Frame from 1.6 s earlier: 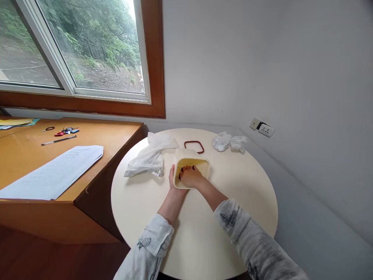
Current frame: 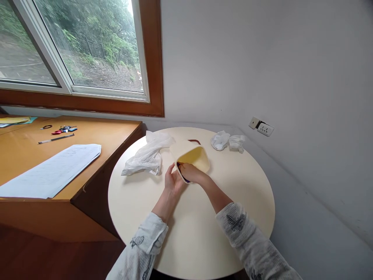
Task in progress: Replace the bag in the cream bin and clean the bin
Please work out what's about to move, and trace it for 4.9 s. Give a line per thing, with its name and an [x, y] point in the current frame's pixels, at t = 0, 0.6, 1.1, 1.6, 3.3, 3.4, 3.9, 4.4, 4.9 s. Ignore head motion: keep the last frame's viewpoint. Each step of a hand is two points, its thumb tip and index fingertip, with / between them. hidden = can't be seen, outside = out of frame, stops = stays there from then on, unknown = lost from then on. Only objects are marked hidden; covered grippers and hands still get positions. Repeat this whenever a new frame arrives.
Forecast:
purple cleaning cloth: [182, 173] [186, 172] [180, 174] [183, 165] hidden hidden [182, 181] [187, 167] [188, 183]
right hand: [180, 167]/[178, 171] [181, 170]/[179, 174] [178, 179]/[175, 179] [173, 174]/[175, 171] [188, 162]/[182, 159] [183, 166]/[177, 162] [181, 183]/[176, 186] [179, 174]/[180, 172] [190, 190]/[185, 180]

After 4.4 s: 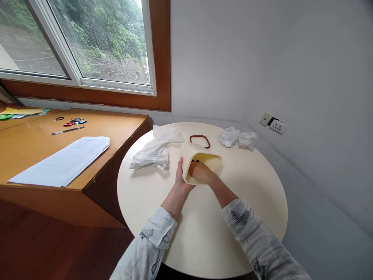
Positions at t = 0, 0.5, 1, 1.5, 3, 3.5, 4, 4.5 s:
cream plastic bin: [200, 163] [198, 163] [202, 163] [195, 160] [199, 162] [202, 159] [205, 155] [200, 154]
purple cleaning cloth: [195, 163] [196, 179] [194, 175] [188, 175] [193, 174] [193, 174] [201, 158] [196, 155]
right hand: [186, 169]/[187, 167] [198, 186]/[193, 176] [199, 181]/[193, 171] [182, 178]/[179, 167] [196, 180]/[189, 172] [202, 181]/[192, 176] [202, 163]/[195, 160] [194, 153]/[191, 157]

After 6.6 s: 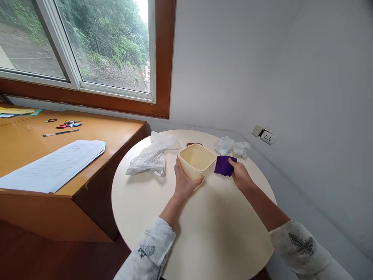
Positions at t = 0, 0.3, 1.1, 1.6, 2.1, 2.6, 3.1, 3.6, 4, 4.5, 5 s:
cream plastic bin: [197, 163] [197, 163] [196, 163] [199, 164] [212, 165] [236, 165] [244, 164] stops
purple cleaning cloth: [224, 166] [217, 158] [180, 154] [228, 174] [222, 174] [249, 172] [262, 170] [214, 163] [195, 156] [196, 170] [193, 175]
brown bin rim ring: [195, 145] [195, 145] [195, 145] [195, 145] [195, 145] [195, 145] [195, 145] [195, 145] [199, 146] [208, 162] [206, 165]
left hand: [202, 178]/[177, 156] [202, 178]/[178, 156] [203, 177]/[181, 156] [204, 179]/[181, 157] [201, 178]/[199, 163] [198, 176]/[199, 168] [193, 173]/[194, 168] [183, 169]/[184, 171] [180, 168]/[182, 169] [184, 165]/[183, 165] [184, 163]/[186, 164]
right hand: [227, 157]/[222, 161] [215, 150]/[210, 155] [181, 155]/[179, 156] [227, 159]/[215, 158] [225, 165]/[221, 171] [255, 165]/[250, 169] [266, 162]/[261, 166] [218, 155]/[212, 159] [196, 159]/[193, 153] [201, 174]/[196, 168] [199, 179]/[192, 172]

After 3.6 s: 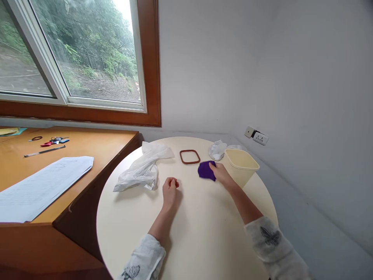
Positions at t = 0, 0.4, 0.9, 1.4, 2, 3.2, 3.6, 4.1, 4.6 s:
purple cleaning cloth: [207, 170] [188, 164] [190, 179] [186, 185] [186, 188] [188, 182] [183, 188] [182, 190] [192, 184]
brown bin rim ring: [189, 156] [190, 155] [199, 171] [196, 174] [192, 172] [200, 183] [192, 179] [187, 175] [181, 174]
left hand: [174, 180]/[176, 182] [172, 179]/[174, 180] [176, 175]/[175, 176] [177, 173]/[178, 173] [181, 173]/[182, 175] [182, 174]/[190, 179] [177, 174]/[181, 173] [176, 175]/[175, 171] [171, 174]/[170, 171]
right hand: [209, 162]/[205, 166] [190, 167]/[186, 161] [195, 183]/[189, 176] [192, 189]/[185, 181] [188, 186]/[183, 186] [186, 187]/[181, 176] [181, 197]/[173, 185] [184, 199]/[173, 190] [194, 193]/[185, 182]

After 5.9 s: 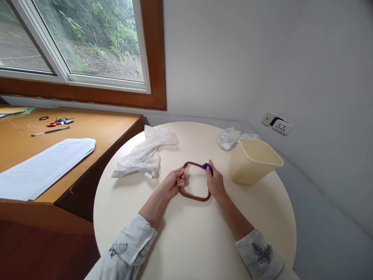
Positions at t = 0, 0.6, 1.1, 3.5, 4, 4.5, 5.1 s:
cream plastic bin: [254, 161] [254, 161] [254, 161] [254, 161] [254, 161] [254, 161] [241, 159]
purple cleaning cloth: [207, 167] [195, 171] [202, 172] [208, 179] [242, 206] [263, 211] [263, 211]
brown bin rim ring: [195, 181] [198, 196] [193, 182] [167, 169] hidden hidden [178, 180]
left hand: [186, 171]/[187, 169] [187, 167]/[191, 177] [185, 165]/[187, 168] [172, 164]/[172, 162] unknown
right hand: [209, 166]/[210, 160] [193, 172]/[193, 160] [212, 163]/[206, 157] [215, 177]/[210, 161] [245, 198]/[242, 178] [271, 187]/[280, 172] [256, 163]/[253, 157]

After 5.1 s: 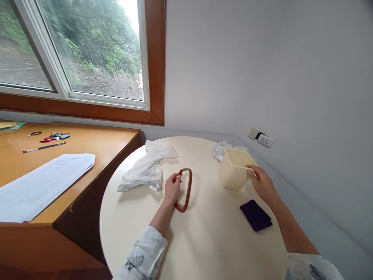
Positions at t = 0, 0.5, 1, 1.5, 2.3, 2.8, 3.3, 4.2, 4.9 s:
cream plastic bin: [237, 169] [203, 162] [191, 160] stops
brown bin rim ring: [183, 190] [189, 199] [193, 200] [198, 201] [234, 179] [231, 180] [229, 180] [228, 181] [232, 183]
left hand: [181, 175]/[183, 176] [188, 178]/[191, 181] [187, 179]/[190, 182] [190, 181]/[192, 183] [191, 180]/[192, 185] [191, 181]/[192, 185] [191, 181]/[192, 185] [188, 187]/[190, 192] [150, 185]/[148, 170]
right hand: [250, 171]/[246, 166] [213, 164]/[210, 159] [205, 159]/[207, 150] [216, 183]/[211, 179] [243, 178]/[243, 172] [243, 182]/[248, 176] [240, 184]/[247, 178] [236, 183]/[243, 176] [230, 187]/[234, 175]

